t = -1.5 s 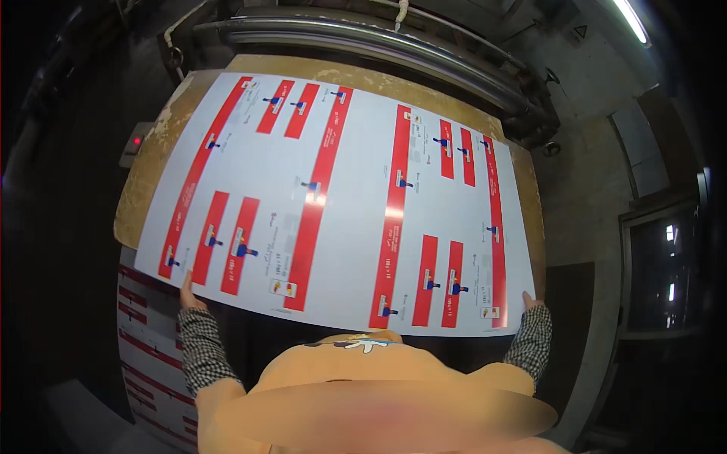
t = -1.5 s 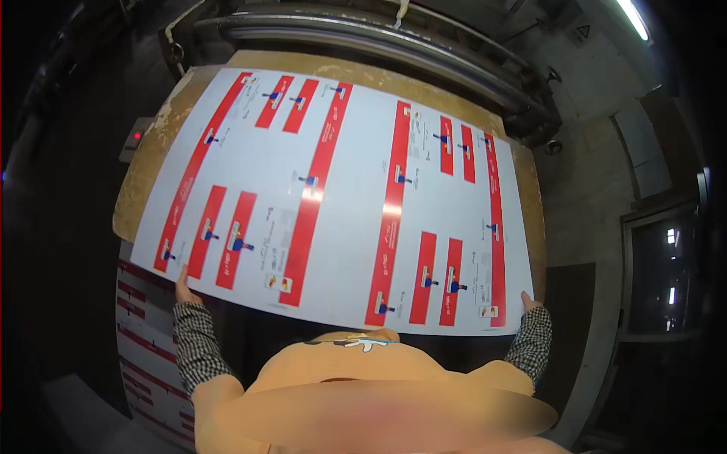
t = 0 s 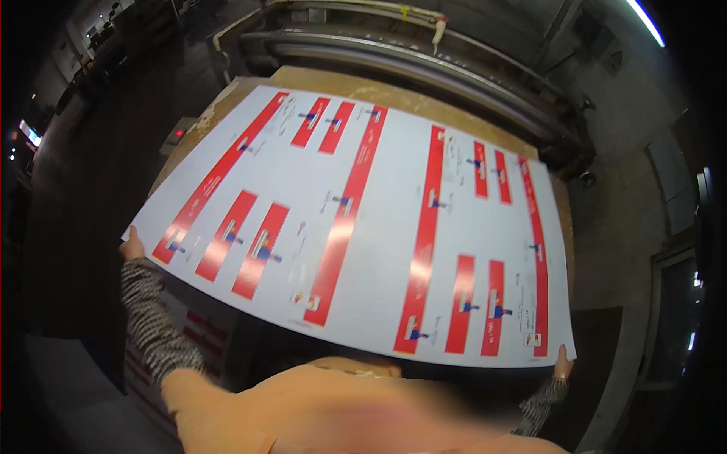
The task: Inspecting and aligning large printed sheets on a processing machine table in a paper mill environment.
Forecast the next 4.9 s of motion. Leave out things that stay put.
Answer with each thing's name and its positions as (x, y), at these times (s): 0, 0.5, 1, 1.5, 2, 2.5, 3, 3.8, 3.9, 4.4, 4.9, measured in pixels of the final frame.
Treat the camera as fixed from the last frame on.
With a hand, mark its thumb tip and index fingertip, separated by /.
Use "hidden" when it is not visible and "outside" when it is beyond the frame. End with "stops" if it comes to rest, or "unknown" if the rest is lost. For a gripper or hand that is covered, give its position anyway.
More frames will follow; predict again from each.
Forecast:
stack of red and white printed sheets: (384, 207) (379, 204) (378, 212) (380, 204) (379, 209) (386, 207) (379, 210) (368, 217) (371, 217) (366, 220) (375, 220)
left hand: (134, 216)/(138, 228) (137, 234)/(145, 249) (267, 314)/(279, 324) (310, 316)/(321, 312) (309, 315)/(319, 311) (304, 311)/(317, 308) (307, 316)/(317, 311) (314, 314)/(317, 314) (313, 314)/(316, 313) (316, 323)/(323, 317) (310, 319)/(319, 313)
right hand: (563, 333)/(564, 328) (551, 351)/(540, 357) (547, 358)/(532, 365) (546, 352)/(531, 361) (544, 347)/(532, 360) (540, 348)/(528, 362) (545, 345)/(533, 358) (486, 312)/(492, 303) (412, 307)/(426, 287) (359, 328)/(359, 314) (362, 336)/(364, 323)

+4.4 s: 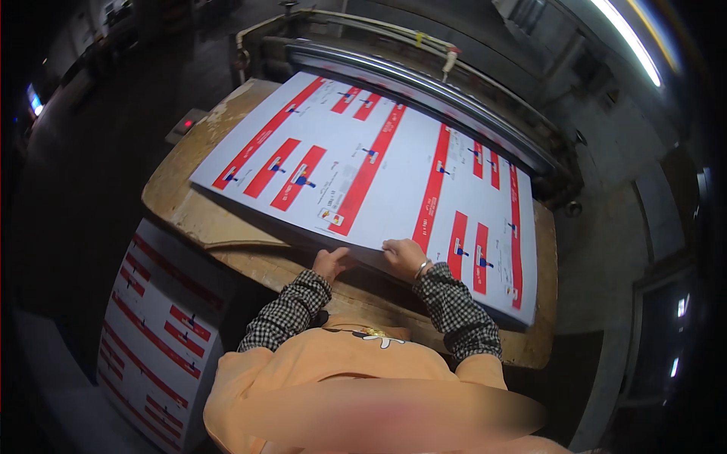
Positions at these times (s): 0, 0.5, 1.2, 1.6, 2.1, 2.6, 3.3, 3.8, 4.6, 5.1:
stack of red and white printed sheets: (400, 170) (405, 173) (407, 171) (399, 182) (403, 177) (402, 179) (402, 180) (406, 183) (403, 182) (391, 198)
red and white printed sheet: (400, 168) (408, 164) (429, 109) (429, 109) hidden hidden hidden hidden hidden hidden
red and white printed sheet: hidden hidden (410, 170) (414, 161) (422, 133) (433, 102) hidden hidden hidden hidden
red and white printed sheet: hidden hidden hidden hidden hidden (414, 164) (425, 138) (444, 120) hidden hidden
red and white printed sheet: hidden hidden hidden hidden hidden hidden hidden (452, 180) (454, 124) (454, 124)
right hand: (386, 251)/(386, 242) (387, 262)/(388, 253) (371, 263)/(372, 239) (387, 244)/(385, 237) (379, 230)/(384, 216) (383, 243)/(379, 239) (377, 228)/(384, 218) (375, 247)/(377, 245) (369, 235)/(376, 218) (389, 233)/(384, 229)

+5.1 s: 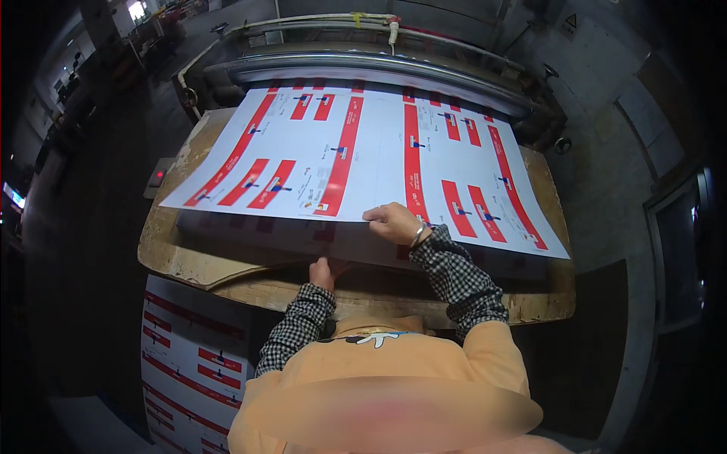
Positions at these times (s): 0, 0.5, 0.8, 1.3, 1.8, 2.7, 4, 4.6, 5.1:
stack of red and white printed sheets: (369, 187) (375, 171) (376, 168) (374, 179) (375, 165) stops
red and white printed sheet: (377, 150) (379, 135) (382, 99) hidden hidden hidden hidden hidden hidden
red and white printed sheet: hidden hidden (376, 170) (376, 148) (380, 130) hidden hidden hidden hidden
red and white printed sheet: hidden hidden hidden hidden hidden hidden (385, 149) (381, 101) hidden
right hand: (374, 225)/(369, 222) (369, 228)/(367, 221) (361, 256)/(356, 227) (372, 228)/(367, 226) (366, 226)/(368, 220) (368, 249)/(363, 240) (365, 248)/(363, 244) (366, 249)/(359, 234) (368, 251)/(360, 241)

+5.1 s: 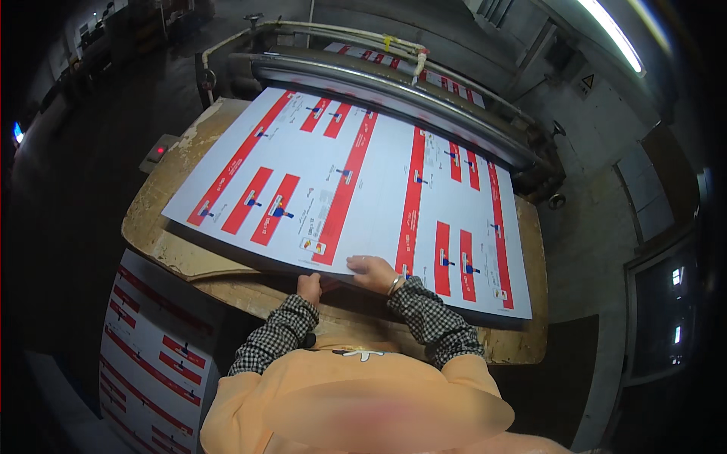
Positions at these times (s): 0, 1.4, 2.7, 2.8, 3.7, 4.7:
right hand: (357, 275)/(351, 264) (354, 251)/(354, 240) (348, 260)/(352, 238) (345, 270)/(350, 241) (355, 262)/(351, 253) (352, 268)/(350, 265)

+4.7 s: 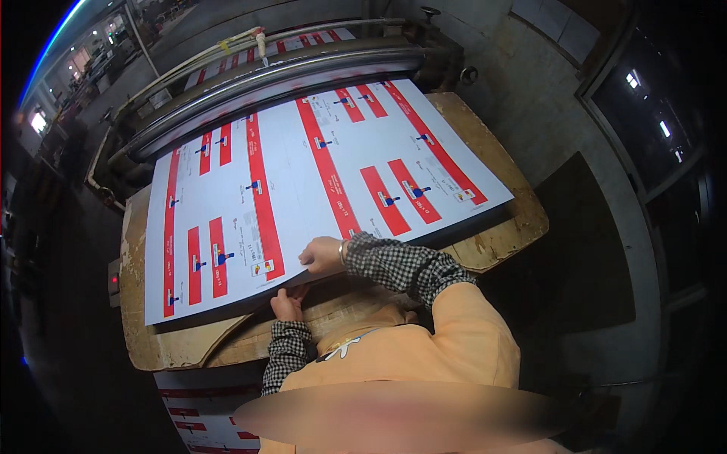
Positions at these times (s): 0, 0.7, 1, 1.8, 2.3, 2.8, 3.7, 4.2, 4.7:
stack of red and white printed sheets: (293, 179) (286, 178) (287, 179) (280, 182) (288, 198) (284, 191) (287, 181) (290, 193) (291, 194)
red and white printed sheet: (291, 170) (267, 117) hidden hidden hidden hidden hidden hidden hidden
red and white printed sheet: hidden hidden hidden hidden (272, 178) (271, 148) hidden hidden hidden
red and white printed sheet: hidden hidden hidden hidden hidden hidden (276, 177) (267, 128) hidden
right hand: (309, 265)/(307, 263) (489, 205)/(490, 216) (473, 206)/(474, 218) (394, 200)/(396, 196) (321, 248)/(315, 243) (309, 232)/(309, 219) (316, 266)/(308, 254) (312, 270)/(297, 245) (309, 258)/(299, 249)

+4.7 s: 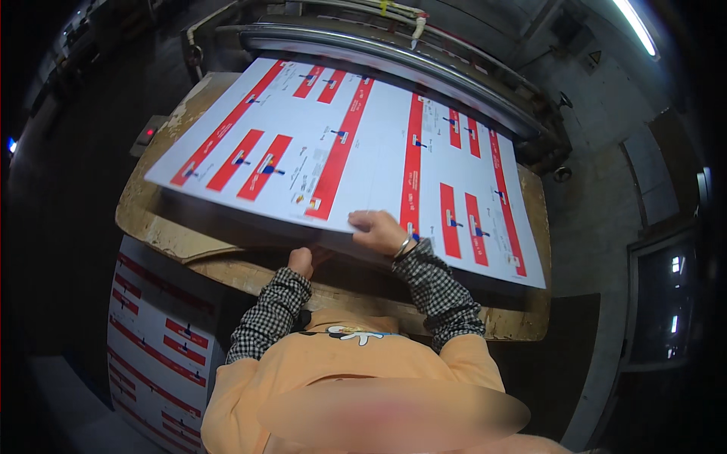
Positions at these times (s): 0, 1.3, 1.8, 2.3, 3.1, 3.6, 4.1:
stack of red and white printed sheets: (373, 168) (376, 156) (375, 166) (380, 158) (380, 152) (376, 159) (375, 157)
red and white printed sheet: hidden (376, 147) (394, 104) hidden hidden hidden hidden
red and white printed sheet: hidden hidden (382, 164) (382, 164) (382, 151) (381, 142) (389, 104)
right hand: (358, 233)/(353, 220) (357, 248)/(353, 233) (346, 252)/(346, 220) (349, 252)/(355, 219) (354, 252)/(357, 235) (359, 235)/(360, 232) (351, 221)/(361, 206)

